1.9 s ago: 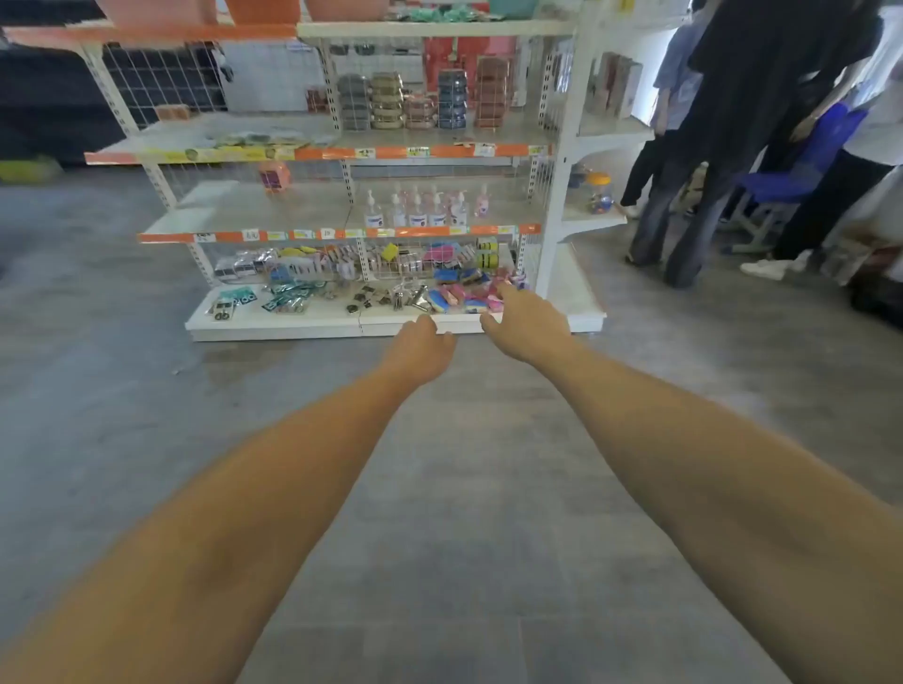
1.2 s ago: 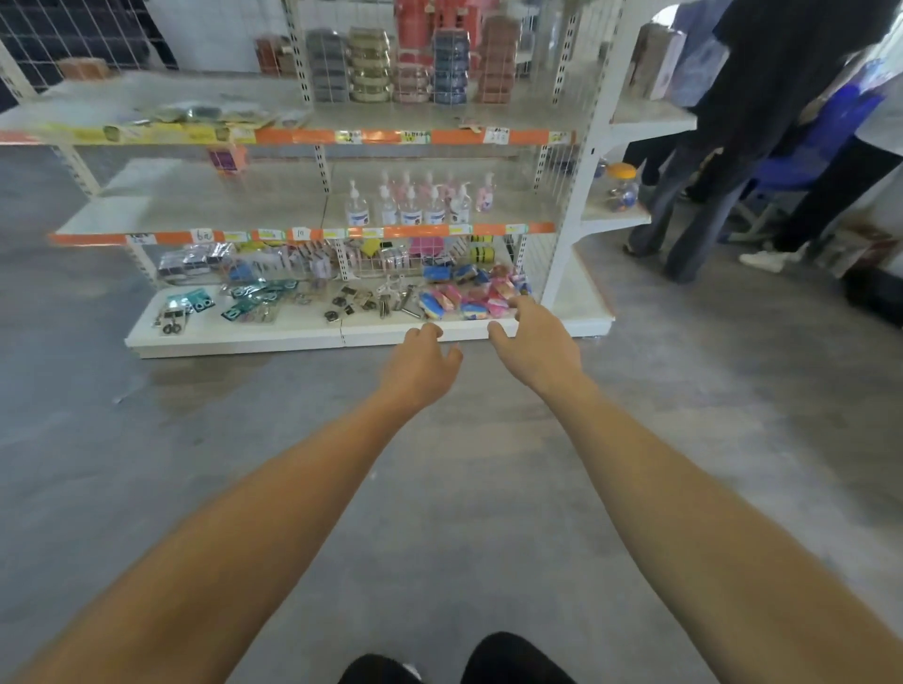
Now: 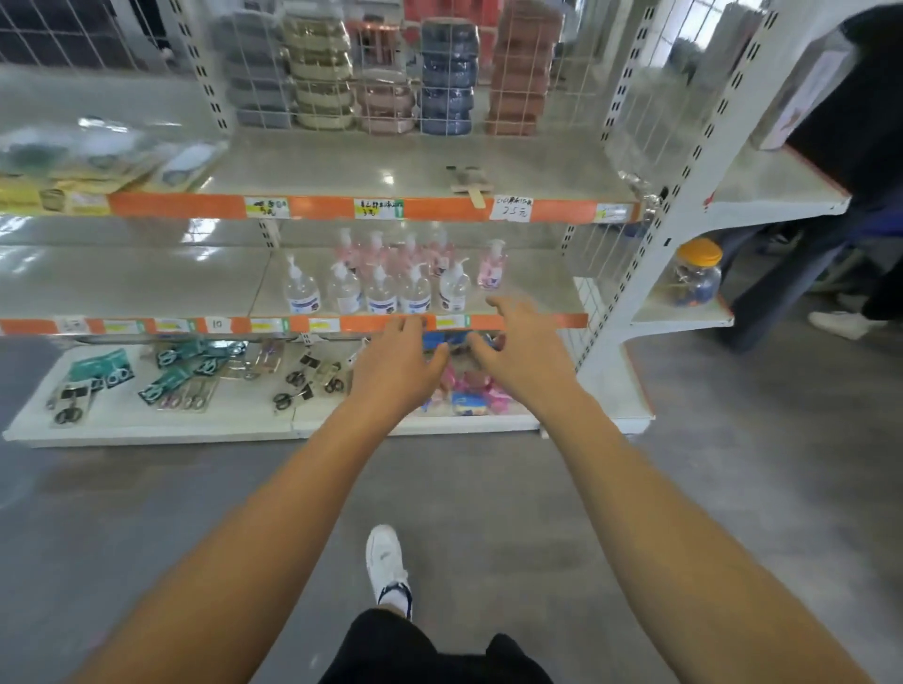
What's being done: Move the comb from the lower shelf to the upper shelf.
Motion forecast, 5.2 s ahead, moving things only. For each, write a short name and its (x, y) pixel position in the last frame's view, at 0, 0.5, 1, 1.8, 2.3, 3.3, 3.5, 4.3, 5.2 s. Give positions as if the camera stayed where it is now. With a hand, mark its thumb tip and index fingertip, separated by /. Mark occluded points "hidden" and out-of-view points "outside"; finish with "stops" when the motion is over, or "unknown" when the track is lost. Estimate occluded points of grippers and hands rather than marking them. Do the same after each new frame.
cream paddle comb on a card: (470, 181) (470, 181) (463, 160) (447, 157) (271, 180) outside outside outside outside
left hand: (444, 341)/(423, 320) (425, 204)/(418, 187) (419, 172)/(411, 162) (422, 154)/(408, 152) (257, 195)/(236, 199) outside outside outside outside
right hand: (472, 333)/(488, 301) (449, 207)/(461, 189) (451, 166)/(465, 158) (436, 160)/(453, 148) (271, 193)/(273, 169) outside outside outside outside

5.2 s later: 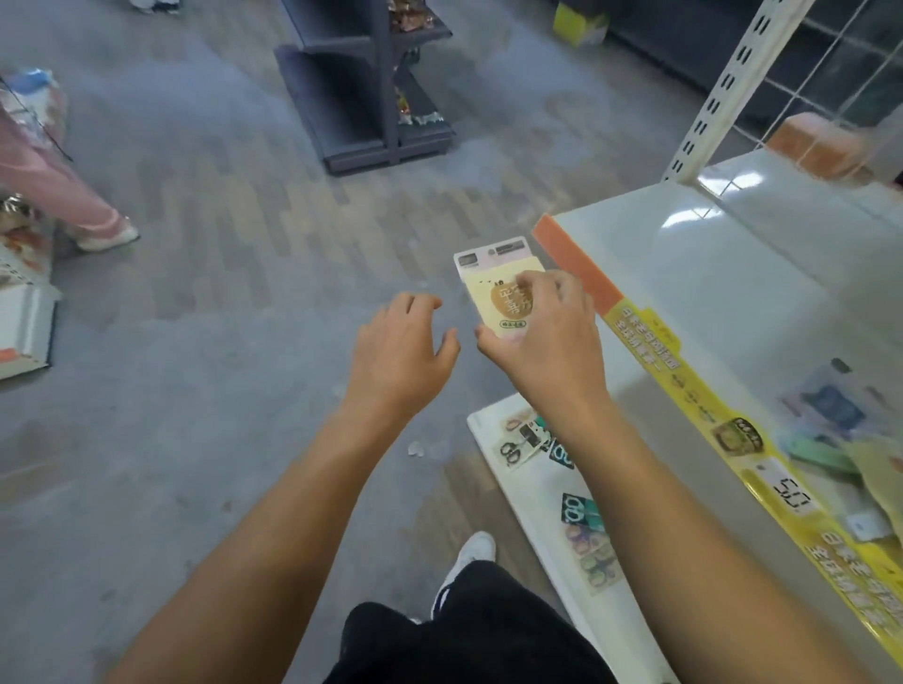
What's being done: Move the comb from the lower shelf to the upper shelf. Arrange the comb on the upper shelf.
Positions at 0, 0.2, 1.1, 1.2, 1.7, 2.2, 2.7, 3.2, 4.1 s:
cream paddle comb on a card: (506, 296) (545, 260) (688, 276) (683, 268) (679, 242) (675, 254) stops
left hand: (449, 328)/(433, 301) (494, 273)/(478, 250) (656, 244)/(655, 227) (650, 235)/(651, 219) (647, 207)/(650, 200) (651, 212)/(659, 205) (694, 272)/(713, 263) (815, 439)/(841, 422) outside
right hand: (479, 329)/(520, 279) (522, 280)/(565, 242) (663, 264)/(716, 260) (658, 253)/(710, 249) (649, 221)/(697, 223) (646, 239)/(697, 235) (717, 290)/(758, 293) (842, 489)/outside outside

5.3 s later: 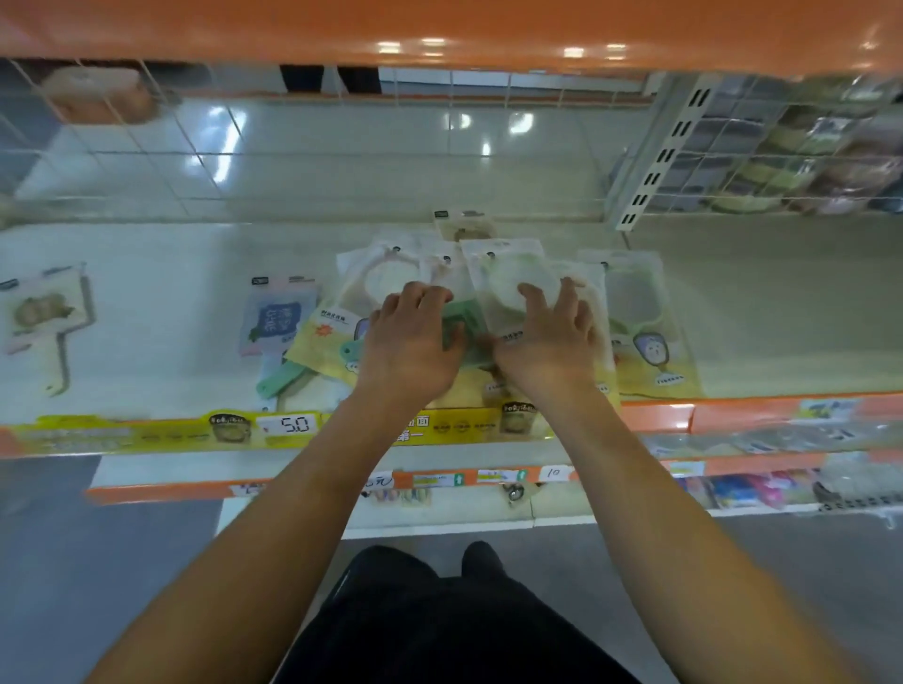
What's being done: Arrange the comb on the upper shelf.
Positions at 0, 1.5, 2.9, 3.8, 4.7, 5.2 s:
large hand mirror in clear and yellow bag: (519, 299) (511, 309) (720, 302) (750, 312) (773, 319) (773, 319)
cream paddle comb on a card: hidden hidden (639, 309) (639, 309) (639, 309) (584, 308)
left hand: (459, 325)/(445, 296) (461, 337)/(454, 310) (733, 306)/(714, 279) (760, 317)/(737, 293) (631, 340)/(597, 320) (523, 339)/(495, 319)
right hand: (486, 333)/(523, 286) (520, 336)/(520, 305) (771, 313)/(768, 290) (762, 333)/(777, 311) (647, 321)/(651, 279) (549, 334)/(567, 292)

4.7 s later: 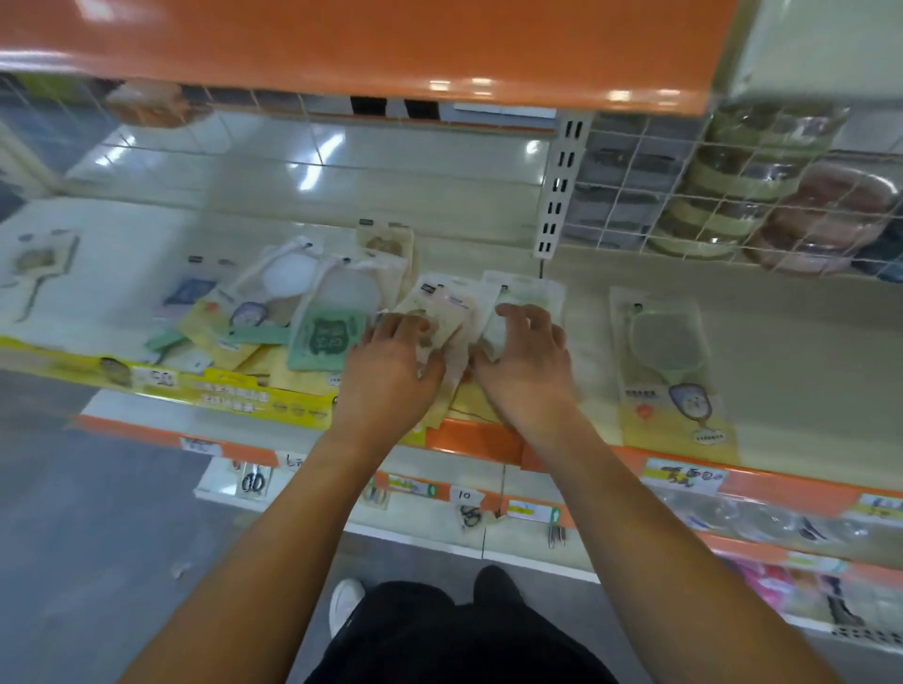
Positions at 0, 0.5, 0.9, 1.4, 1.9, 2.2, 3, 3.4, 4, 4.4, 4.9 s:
cream paddle comb on a card: (437, 320) (380, 314) (356, 317) (356, 315) (392, 314) (410, 318) (405, 303) (329, 306) (148, 337) outside outside
left hand: (435, 356)/(423, 333) (333, 336)/(332, 316) (305, 338)/(314, 316) (289, 340)/(298, 321) (315, 336)/(322, 317) (340, 335)/(344, 316) (332, 322)/(331, 310) (270, 350)/(264, 332) (79, 376)/(73, 358) outside outside
right hand: (475, 343)/(499, 303) (378, 339)/(415, 304) (353, 354)/(397, 331) (351, 341)/(390, 321) (380, 353)/(398, 324) (414, 355)/(434, 330) (387, 330)/(408, 305) (318, 340)/(335, 315) (127, 377)/(157, 347) outside outside

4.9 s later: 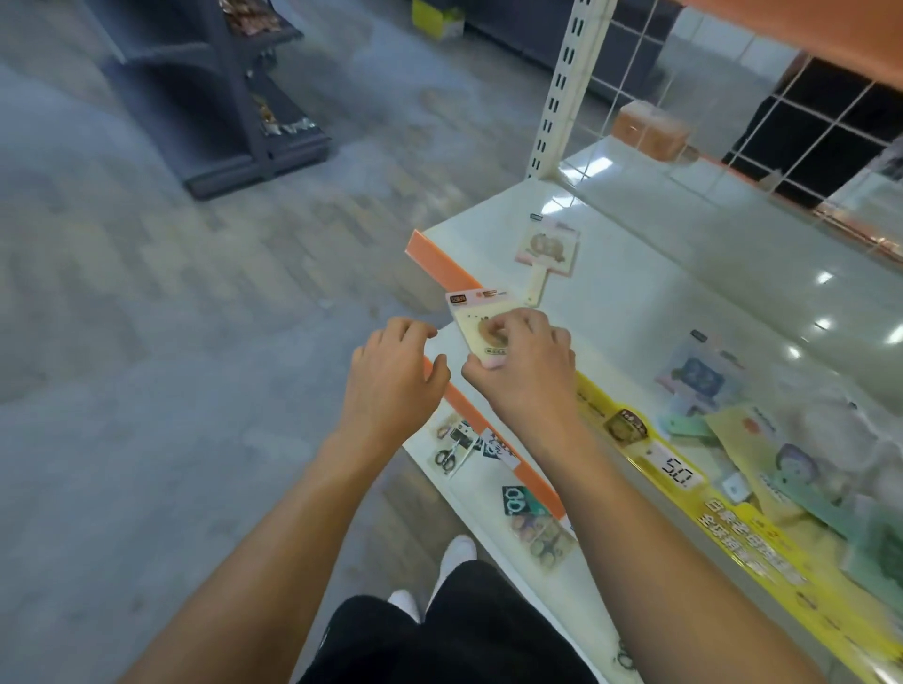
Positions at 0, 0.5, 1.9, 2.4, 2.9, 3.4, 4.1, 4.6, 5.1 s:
cream paddle comb on a card: (488, 327) (519, 262) (516, 243) (509, 247) stops
green paddle comb on a card: (878, 550) (878, 550) (878, 550) (878, 550) (878, 550) (878, 550) (878, 550) (864, 531) (876, 524)
left hand: (438, 355)/(427, 336) (477, 278)/(466, 260) (489, 233)/(491, 220) (532, 270)/(544, 257) (662, 388)/(673, 370) (796, 543)/(810, 511) (841, 545)/(851, 513) (827, 476)/(828, 457) (822, 467)/(823, 446)
right hand: (468, 356)/(490, 329) (510, 278)/(525, 260) (504, 241)/(521, 228) (543, 278)/(572, 259) (693, 433)/(729, 426) (843, 605)/(893, 598) (885, 607)/outside (851, 511)/outside (828, 486)/(889, 524)

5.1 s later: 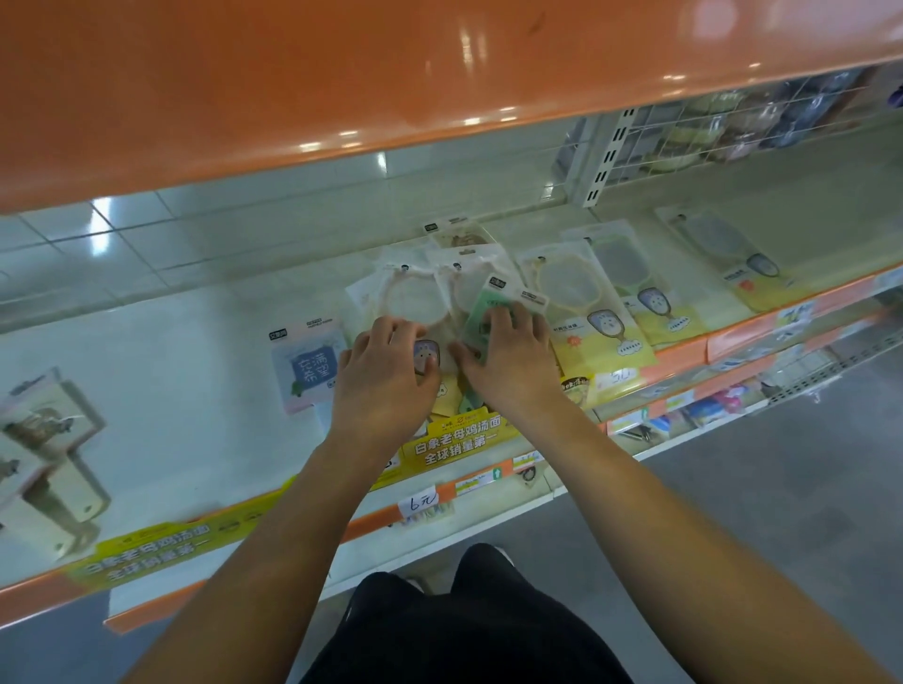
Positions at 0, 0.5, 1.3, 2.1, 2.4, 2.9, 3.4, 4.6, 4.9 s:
green paddle comb on a card: (492, 319) (482, 306) (422, 334) (168, 467) (97, 497) (64, 504) (42, 455) outside outside
left hand: (431, 351)/(419, 331) (435, 337)/(420, 321) (403, 391)/(379, 377) (89, 561)/(57, 547) (5, 601)/outside outside outside outside (76, 496)/(77, 458)
right hand: (450, 346)/(493, 321) (454, 321)/(490, 289) (421, 364)/(417, 318) (145, 519)/(142, 451) (55, 558)/(75, 478) (23, 558)/(45, 480) (1, 504)/(26, 436) (16, 480)/(69, 431) (121, 512)/(161, 462)

